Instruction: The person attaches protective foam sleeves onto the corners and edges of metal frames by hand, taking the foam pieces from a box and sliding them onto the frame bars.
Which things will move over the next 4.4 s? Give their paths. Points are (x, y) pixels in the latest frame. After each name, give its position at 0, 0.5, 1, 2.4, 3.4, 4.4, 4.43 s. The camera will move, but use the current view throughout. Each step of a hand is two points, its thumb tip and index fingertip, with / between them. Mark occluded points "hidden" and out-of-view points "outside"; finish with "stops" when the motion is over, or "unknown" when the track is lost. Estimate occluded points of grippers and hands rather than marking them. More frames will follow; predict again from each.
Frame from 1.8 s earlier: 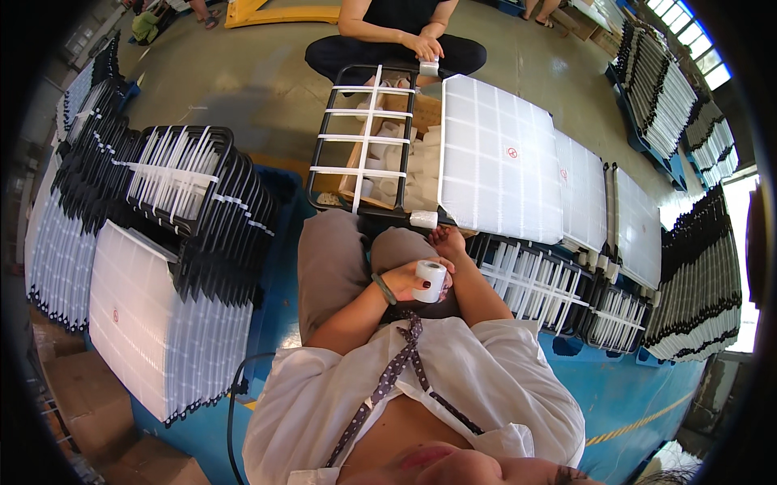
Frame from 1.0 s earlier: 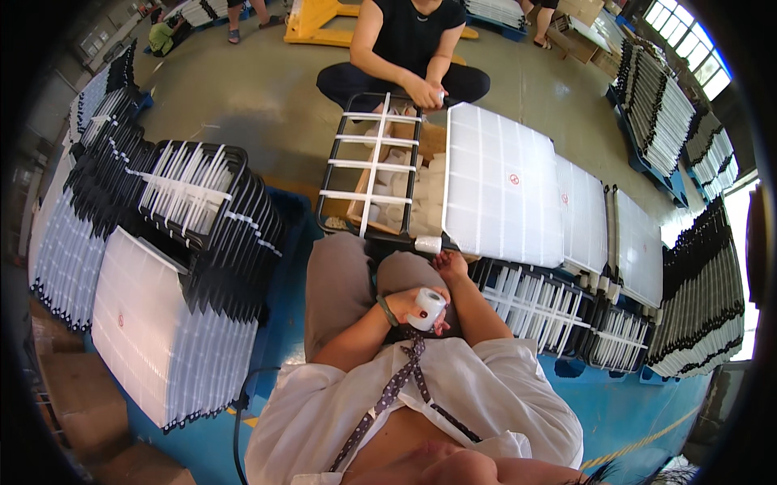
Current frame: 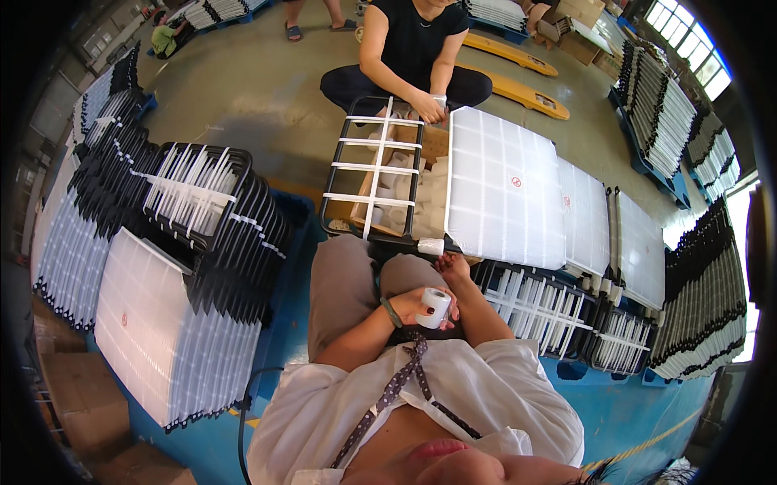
left hand: (432, 312)/(452, 302) (431, 313)/(450, 304) (431, 313)/(450, 303) (432, 311)/(452, 301) (432, 312)/(453, 302) (416, 322)/(447, 314) (416, 322)/(447, 315)

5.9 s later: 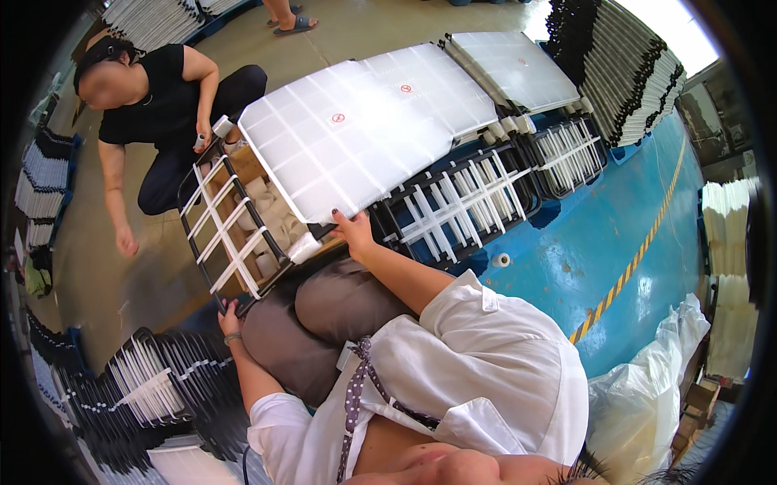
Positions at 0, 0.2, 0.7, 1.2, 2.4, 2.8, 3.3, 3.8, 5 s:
black metal folding frame with white panel and straps: (289, 170) (281, 158) (319, 147) (395, 124) (425, 107) (412, 121) (425, 120) (429, 135) (435, 148)
left hand: (228, 302)/(225, 300) (212, 297)/(214, 290) (227, 275)/(226, 272) (403, 230)/(385, 229) (333, 238)/(347, 237) (383, 263)/(379, 262) (431, 270)/(426, 268) (434, 263)/(427, 262) (417, 279)/(412, 251)
right hand: (334, 212)/(338, 210) (334, 192)/(339, 183) (410, 148)/(407, 140) (510, 114)/(496, 118) (564, 183)/(553, 155) (562, 173)/(553, 158) (563, 170)/(558, 156) (547, 190)/(553, 192) (482, 228)/(483, 237)

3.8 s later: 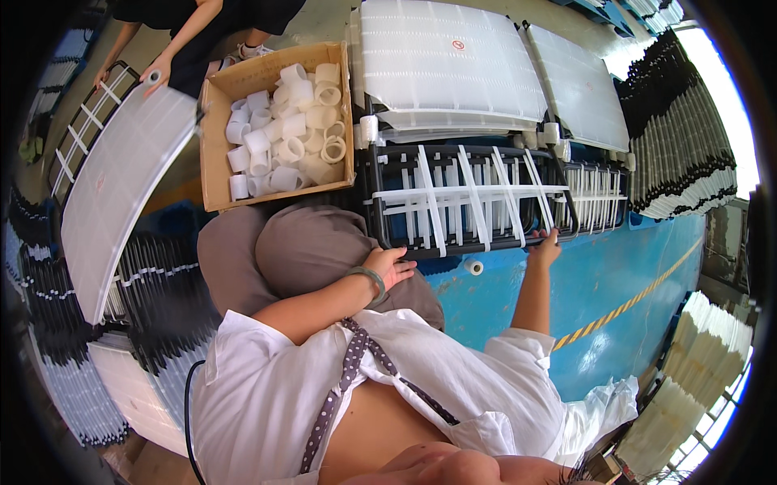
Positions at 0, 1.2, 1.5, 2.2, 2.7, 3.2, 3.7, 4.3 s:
black metal folding frame with white panel and straps: (459, 119) (462, 139) stops
white foam sleeve: hidden hidden hidden hidden hidden (226, 173) (211, 226) (205, 251)
left hand: (406, 251)/(399, 246) (377, 271)/(385, 238) (258, 277)/(266, 243) (228, 259)/(216, 246) (221, 248)/(211, 240) (220, 245)/(209, 237) (142, 226)/(129, 219) (104, 250)/(89, 228)
right hand: (551, 228)/(556, 232) (470, 231)/(468, 239) (425, 240)/(423, 243) (270, 190)/(263, 184) (242, 178)/(247, 175) (226, 163)/(223, 160) (220, 216)/(219, 195) (218, 245)/(210, 231)

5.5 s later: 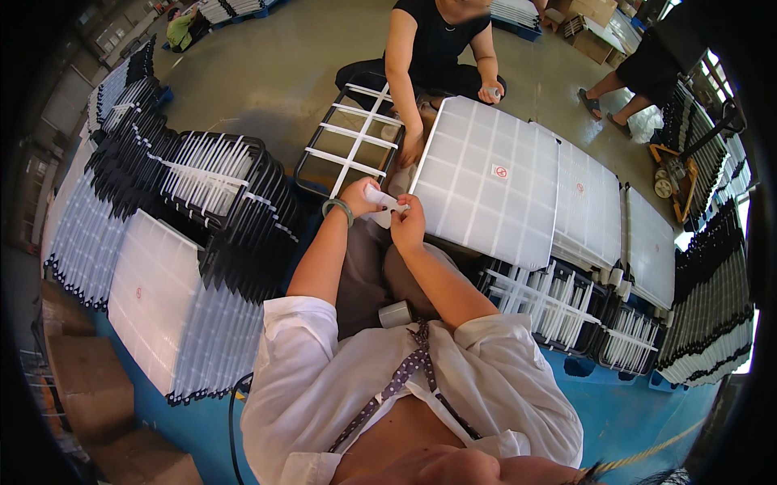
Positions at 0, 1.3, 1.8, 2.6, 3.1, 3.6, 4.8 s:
white foam sleeve: (382, 199) (401, 196) (391, 216) (384, 219) (386, 215) (387, 216) (397, 199)
left hand: (380, 208)/(377, 190) (400, 204)/(396, 189) (400, 195)/(397, 192) (396, 204)/(395, 203) (387, 213)/(395, 203) (387, 214)/(398, 206) (395, 209)/(404, 198)
right hand: (393, 213)/(401, 199) (405, 204)/(401, 206) (397, 209)/(392, 207) (385, 216)/(382, 213) (381, 213)/(380, 208) (382, 224)/(380, 220) (407, 206)/(400, 203)

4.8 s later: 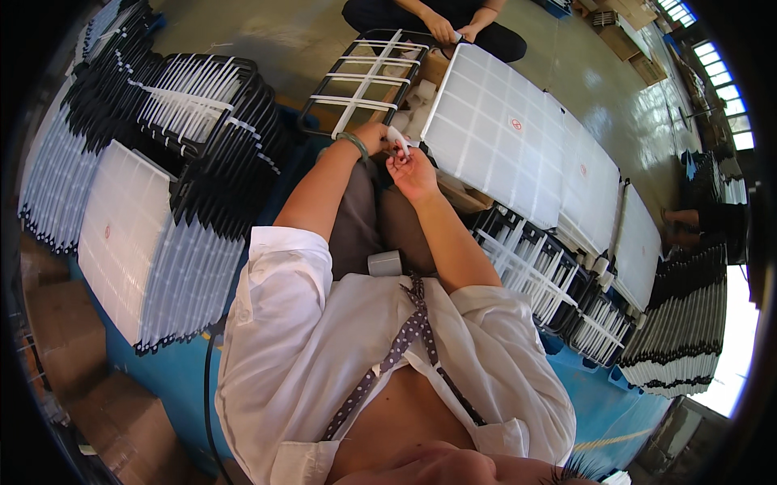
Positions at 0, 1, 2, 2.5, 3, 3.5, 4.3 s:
white foam sleeve: (397, 141) (398, 154) (394, 153) (400, 146) (402, 146) (401, 151) (396, 157)
left hand: (393, 151)/(405, 141) (381, 157)/(394, 149) (380, 150)/(384, 148) (391, 140)/(394, 134) (393, 135)/(391, 134) (392, 138)/(391, 137) (391, 141)/(393, 136)
right hand: (408, 149)/(401, 145) (404, 165)/(408, 155) (402, 168)/(408, 160) (405, 152)/(413, 157) (409, 149)/(416, 152) (409, 152)/(417, 157) (400, 171)/(405, 157)

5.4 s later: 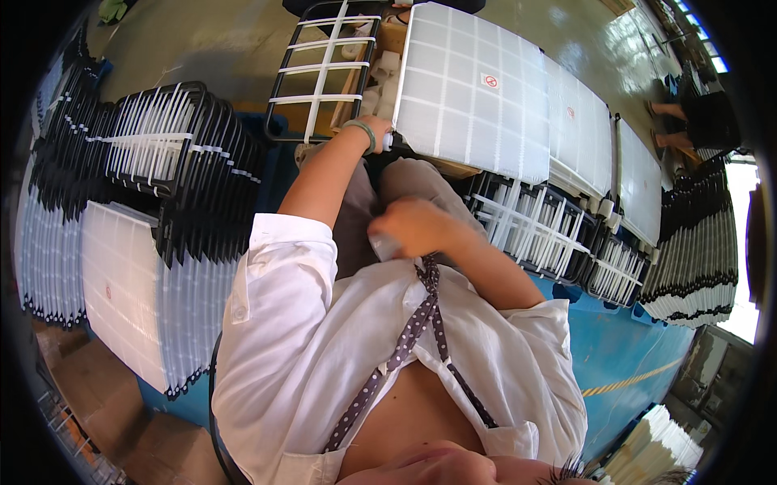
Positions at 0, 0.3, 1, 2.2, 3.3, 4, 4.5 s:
roll of clear tape: (385, 246) (414, 136) (411, 138) (408, 142) (402, 144) (418, 136) (425, 135)
left hand: (375, 148)/(383, 134) (386, 141)/(382, 136) (391, 133)/(391, 129) (385, 131)/(389, 129) (385, 134)/(392, 129) (378, 130)/(397, 115) (374, 129)/(394, 117)
right hand: (401, 251)/(386, 230) (418, 144)/(415, 125) (411, 133)/(416, 136) (401, 138)/(415, 135) (399, 139)/(402, 141) (411, 136)/(417, 135) (409, 141)/(435, 125)

